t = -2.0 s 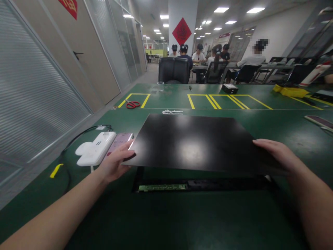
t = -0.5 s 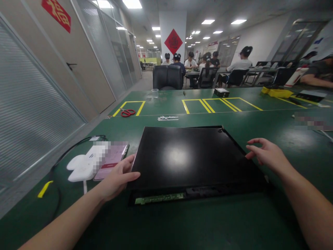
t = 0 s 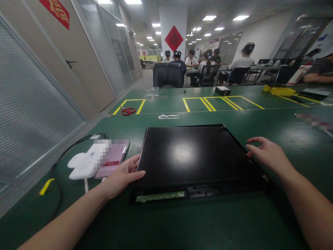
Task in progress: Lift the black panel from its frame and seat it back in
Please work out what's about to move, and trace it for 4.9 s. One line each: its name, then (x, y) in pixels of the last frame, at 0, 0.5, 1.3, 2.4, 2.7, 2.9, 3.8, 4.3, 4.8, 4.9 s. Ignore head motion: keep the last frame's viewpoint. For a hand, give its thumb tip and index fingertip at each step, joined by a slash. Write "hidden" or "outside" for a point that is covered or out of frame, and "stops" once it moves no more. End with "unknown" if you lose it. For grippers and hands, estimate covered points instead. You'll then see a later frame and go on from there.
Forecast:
left hand: (149, 172)/(155, 155) (149, 164)/(149, 147) (149, 164)/(150, 149) (148, 170)/(147, 157) (147, 171)/(147, 158) (147, 171)/(148, 157) (146, 189)/(156, 181) (145, 188)/(156, 184) (146, 187)/(156, 181) (147, 182)/(155, 174)
right hand: (246, 145)/(246, 144) (245, 146)/(243, 146) (242, 148)/(242, 150) stops

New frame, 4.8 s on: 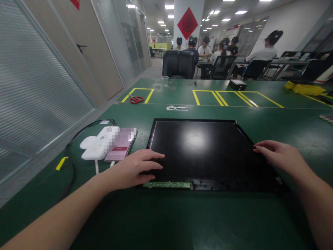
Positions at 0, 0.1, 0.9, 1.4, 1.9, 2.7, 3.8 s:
left hand: (153, 174)/(163, 170) (154, 170)/(162, 163) (147, 154)/(153, 146) (146, 154)/(154, 146) (148, 152)/(154, 143) (150, 153)/(147, 136) (152, 150)/(156, 135)

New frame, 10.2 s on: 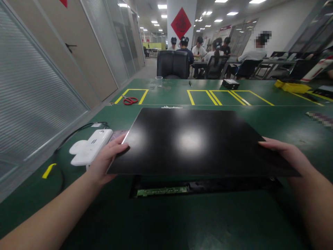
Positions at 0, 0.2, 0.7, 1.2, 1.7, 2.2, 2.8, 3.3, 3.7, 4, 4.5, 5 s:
black glossy panel: (195, 141) (184, 137) (189, 146) (193, 150) (194, 151) (194, 149) (195, 149) (195, 152) stops
left hand: (132, 143)/(140, 132) (129, 142)/(135, 129) (146, 155)/(146, 140) (151, 156)/(153, 144) (152, 157)/(155, 143) (152, 156)/(151, 140) (149, 155)/(149, 141) (150, 160)/(151, 147) (149, 160)/(151, 146) stops

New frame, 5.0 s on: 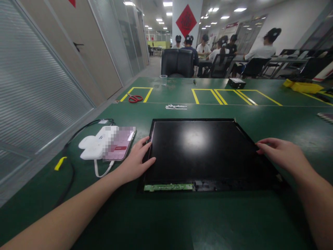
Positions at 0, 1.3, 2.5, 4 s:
left hand: (153, 157)/(154, 143) (150, 179)/(164, 175) (153, 158)/(158, 143) (147, 147)/(147, 132)

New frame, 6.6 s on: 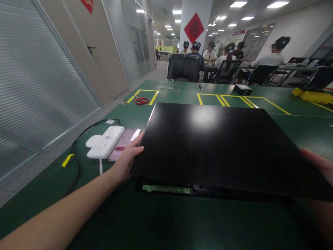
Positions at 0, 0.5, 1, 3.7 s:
black glossy panel: (216, 144) (262, 139) hidden (192, 145)
left hand: (148, 146)/(157, 128) (156, 157)/(161, 143) (159, 171)/(166, 153) (142, 138)/(146, 127)

